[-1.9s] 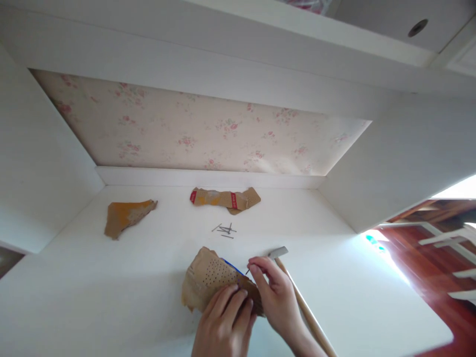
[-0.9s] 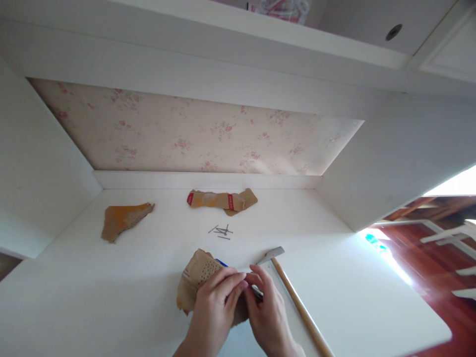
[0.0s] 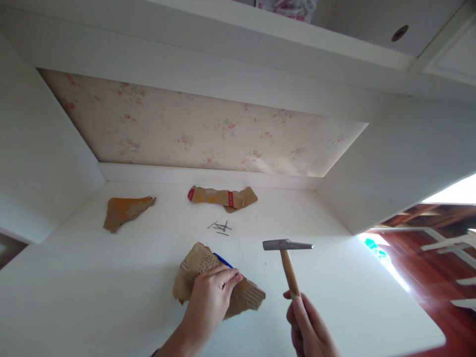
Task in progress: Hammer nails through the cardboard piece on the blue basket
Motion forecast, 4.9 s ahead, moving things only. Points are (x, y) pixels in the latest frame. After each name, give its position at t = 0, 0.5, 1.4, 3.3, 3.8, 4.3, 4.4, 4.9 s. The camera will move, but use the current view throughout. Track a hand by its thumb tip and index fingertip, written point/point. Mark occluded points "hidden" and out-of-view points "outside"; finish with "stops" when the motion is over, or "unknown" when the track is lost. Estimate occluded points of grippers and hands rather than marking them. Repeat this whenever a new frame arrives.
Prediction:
wooden-handled hammer: (291, 277) (272, 286) (277, 275) hidden hidden (272, 285) (274, 277) (271, 270)
left hand: (240, 274)/(245, 278) (238, 270)/(242, 277) (237, 270)/(239, 269) (236, 274)/(237, 276) (234, 275)/(235, 286) (233, 271)/(235, 273) (232, 268)/(234, 278) (231, 271)/(233, 271)
right hand: (294, 293)/(283, 297) (260, 303)/(265, 312) (261, 292)/(269, 305) unknown

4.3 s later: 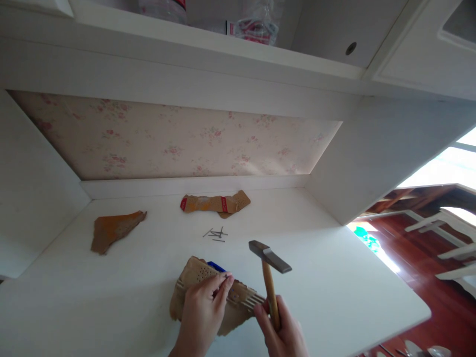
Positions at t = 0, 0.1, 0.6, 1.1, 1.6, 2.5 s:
wooden-handled hammer: (270, 287) (271, 278) (267, 272) (261, 273) stops
right hand: (256, 306)/(262, 321) (257, 293)/(262, 307) (254, 287)/(259, 301) (249, 287)/(254, 301) (250, 286)/(254, 298) (252, 288)/(259, 303)

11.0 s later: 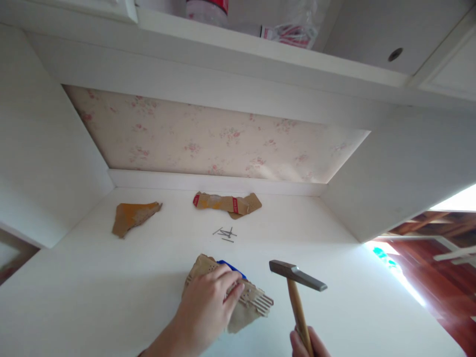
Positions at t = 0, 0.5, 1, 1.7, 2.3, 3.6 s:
wooden-handled hammer: hidden hidden (301, 299) (293, 282) (287, 279) (286, 278)
perforated cardboard piece: (225, 296) (221, 294) (221, 294) (220, 303) (225, 302) (226, 302)
small metal nail: hidden hidden (220, 227) (197, 219) (253, 275) hidden
left hand: (239, 282)/(243, 281) (214, 235)/(213, 233) (216, 232)/(217, 231) (202, 214)/(200, 214) (259, 273)/(258, 274) (252, 279)/(257, 285)

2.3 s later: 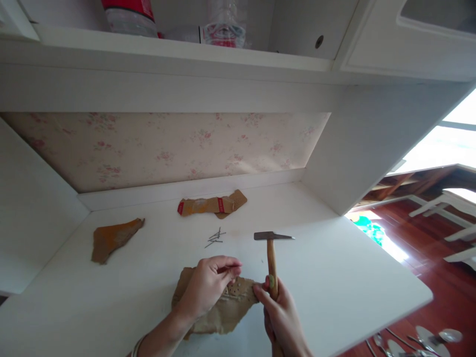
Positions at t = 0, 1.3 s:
left hand: (242, 267)/(242, 268) (238, 274)/(242, 279)

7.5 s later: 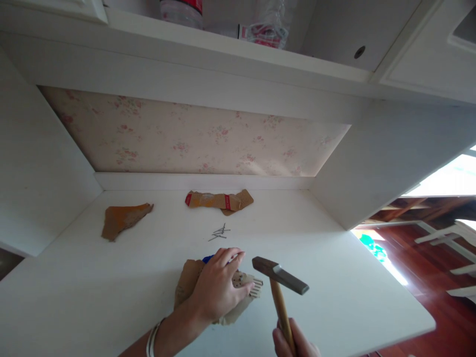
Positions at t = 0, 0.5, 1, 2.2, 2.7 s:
wooden-handled hammer: hidden hidden (280, 285) (306, 289) (279, 277)
perforated cardboard piece: (216, 292) (211, 293) (211, 293) (228, 295) (227, 295)
small metal nail: hidden hidden (217, 232) (200, 232) (237, 272)
left hand: (250, 284)/(249, 258) (218, 230)/(212, 241) (218, 236)/(214, 236) (206, 234)/(202, 235) (241, 274)/(241, 279)

